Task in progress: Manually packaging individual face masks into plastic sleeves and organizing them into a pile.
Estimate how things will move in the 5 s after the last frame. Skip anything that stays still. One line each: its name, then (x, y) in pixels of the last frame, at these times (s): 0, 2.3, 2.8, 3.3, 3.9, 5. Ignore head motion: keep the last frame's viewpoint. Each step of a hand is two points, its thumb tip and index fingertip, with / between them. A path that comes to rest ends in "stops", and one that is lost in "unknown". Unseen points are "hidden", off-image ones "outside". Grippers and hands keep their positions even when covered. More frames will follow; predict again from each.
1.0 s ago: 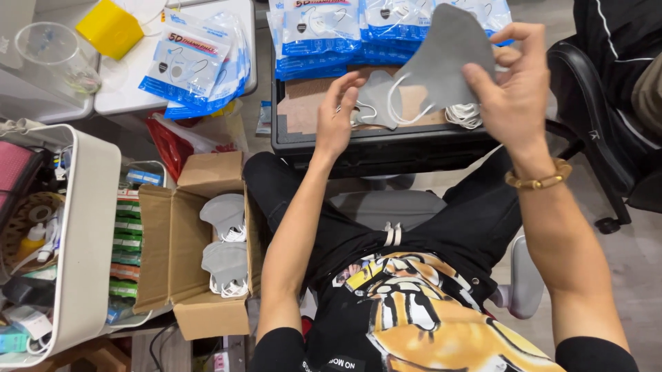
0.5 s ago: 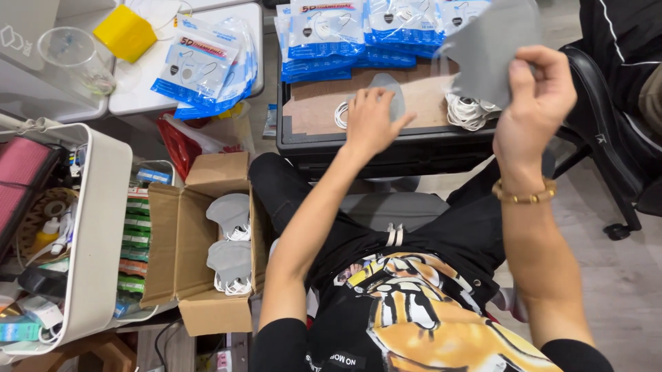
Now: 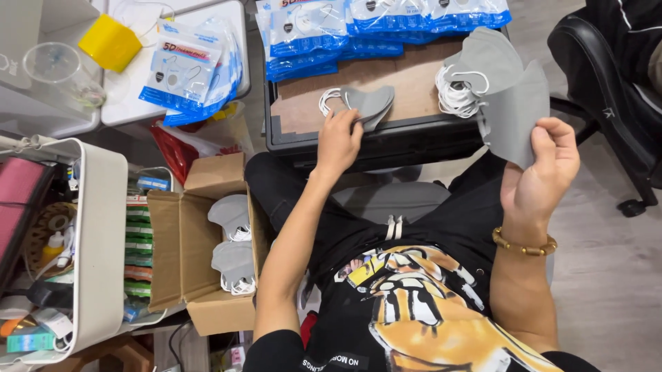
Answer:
grey face mask: (515, 114) (367, 86) (364, 84) (365, 88) (370, 89) hidden
grey face mask: (488, 60) (488, 60) (488, 60) (488, 60) (488, 60) (375, 74)
left hand: (358, 120)/(360, 120) (364, 79)/(359, 62) (345, 78)/(342, 69) (341, 89)/(344, 84) (362, 97)/(354, 92) (323, 78)/(330, 60)
right hand: (539, 128)/(539, 126) (378, 93)/(374, 90) (387, 89)/(381, 82) (384, 91)/(379, 86) (398, 85)/(400, 84) (397, 54)/(392, 49)

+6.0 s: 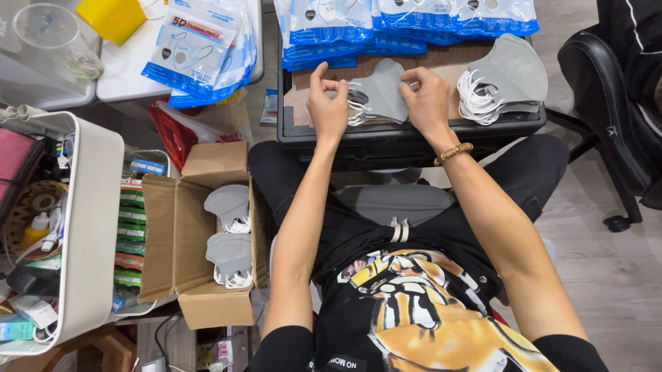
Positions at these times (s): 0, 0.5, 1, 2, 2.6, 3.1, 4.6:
grey face mask: (512, 69) (512, 69) (512, 69) (512, 69) (498, 65) (484, 50) (379, 91)
left hand: (342, 81)/(325, 62) (343, 86)/(326, 65) (344, 81)/(330, 66) (346, 84)/(330, 65) (348, 85)/(336, 67) (356, 81)/(344, 66) (345, 94)/(337, 65)
right hand: (402, 84)/(401, 78) (400, 85)/(404, 77) (512, 64)/(531, 52) (525, 61)/(532, 52) (524, 61)/(533, 55) (514, 39)/(517, 41) (398, 88)/(404, 80)

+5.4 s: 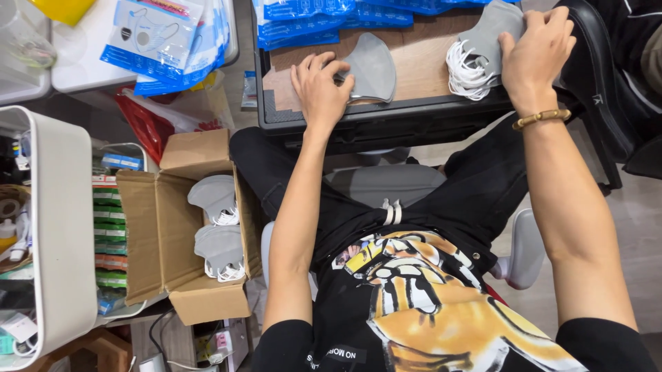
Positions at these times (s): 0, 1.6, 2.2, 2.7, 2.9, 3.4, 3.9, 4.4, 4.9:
grey face mask: (490, 33) (362, 65) (364, 70) (364, 70) (364, 70) hidden hidden hidden hidden
grey face mask: hidden (489, 46) (489, 46) (489, 46) (481, 49) (412, 56) (362, 65) stops
left hand: (350, 76)/(349, 71) (317, 68)/(312, 51) (325, 73)/(302, 43) (324, 64)/(305, 46) (324, 65)/(305, 47) (327, 68)/(317, 39) (316, 68)/(302, 45) (315, 66)/(303, 51) (317, 73)/(307, 55)
right hand: (501, 35)/(526, 21) (390, 60)/(392, 51) (410, 36)/(412, 44) unknown

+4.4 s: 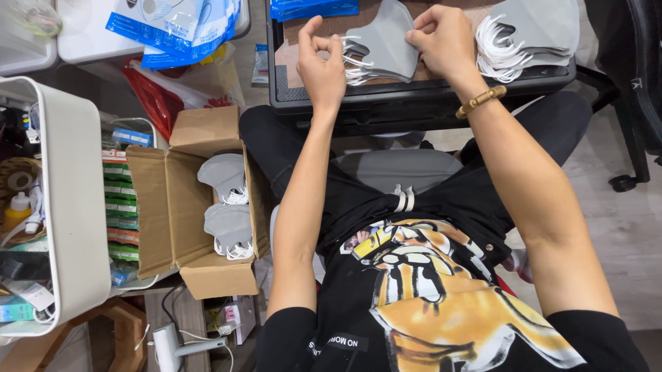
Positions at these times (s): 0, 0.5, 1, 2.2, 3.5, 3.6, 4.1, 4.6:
grey face mask: (542, 21) (542, 21) (542, 21) (542, 21) (450, 16) (443, 16) (380, 35) (382, 42)
left hand: (334, 38)/(321, 20) (335, 45)/(325, 25) (342, 34)/(313, 17) (346, 40)/(318, 17) (357, 35)/(331, 12) (352, 44)/(330, 4) (331, 41)/(316, 15) (335, 39)/(318, 19)
right hand: (409, 34)/(414, 33) (410, 35)/(415, 32) (529, 3)/(558, 3) (541, 10)/outside outside/(538, 4) (470, 0)/(489, 19) (413, 27)/(412, 32) (409, 43)/(415, 42)

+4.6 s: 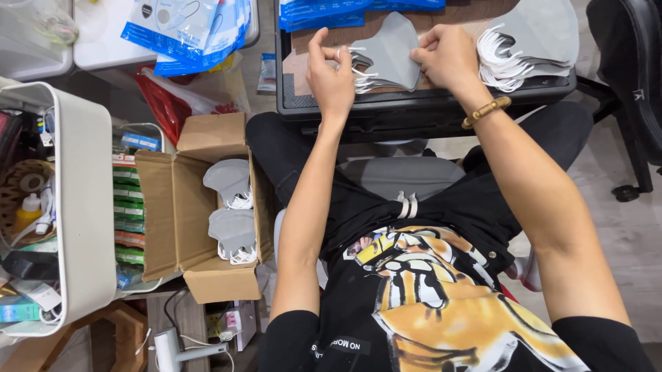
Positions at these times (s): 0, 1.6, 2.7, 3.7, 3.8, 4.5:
grey face mask: (542, 29) (405, 30) (391, 53) hidden hidden hidden
stack of grey face masks: (386, 63) (386, 63) (386, 63) (418, 101) (426, 120) (421, 173)
left hand: (342, 49)/(326, 30) (365, 57)/(335, 15) (345, 64)/(326, 26) (423, 100)/(414, 72) (415, 119)/(424, 90) (398, 177)/(390, 168)
right hand: (413, 53)/(419, 52) (434, 5)/(439, 8) (413, 44)/(424, 45) (470, 124)/(413, 135) (430, 142)/(405, 140) (399, 186)/(388, 175)

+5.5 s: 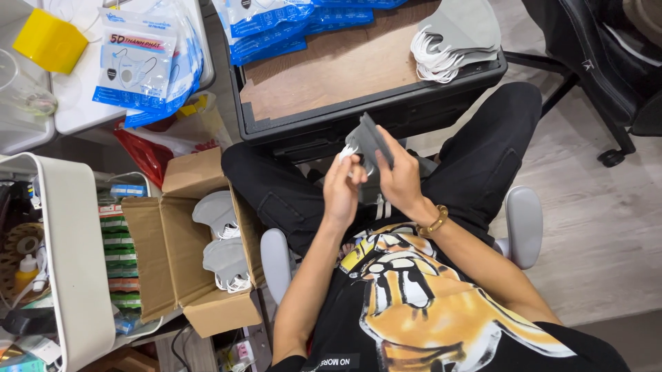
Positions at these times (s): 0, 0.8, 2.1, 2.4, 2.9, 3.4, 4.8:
stack of grey face masks: (369, 145) (377, 197) (383, 180) (379, 177) (376, 177) (352, 238) (384, 154)
blue and white plastic mask sleeve: (136, 62) (136, 62) (136, 62) (136, 62) (136, 62) (141, 74) (256, 92)
left hand: (348, 158)/(358, 161) (369, 194)/(379, 202) (285, 175)/(285, 164) (249, 205)/(245, 197) (198, 125)/(186, 113) (192, 96)/(181, 106) (265, 103)/(263, 112)
right hand: (379, 150)/(378, 126) (411, 143)/(361, 165) (390, 187)/(379, 196) (385, 186)/(376, 192) (386, 186)/(366, 186) (357, 256)/(333, 239) (402, 173)/(366, 141)

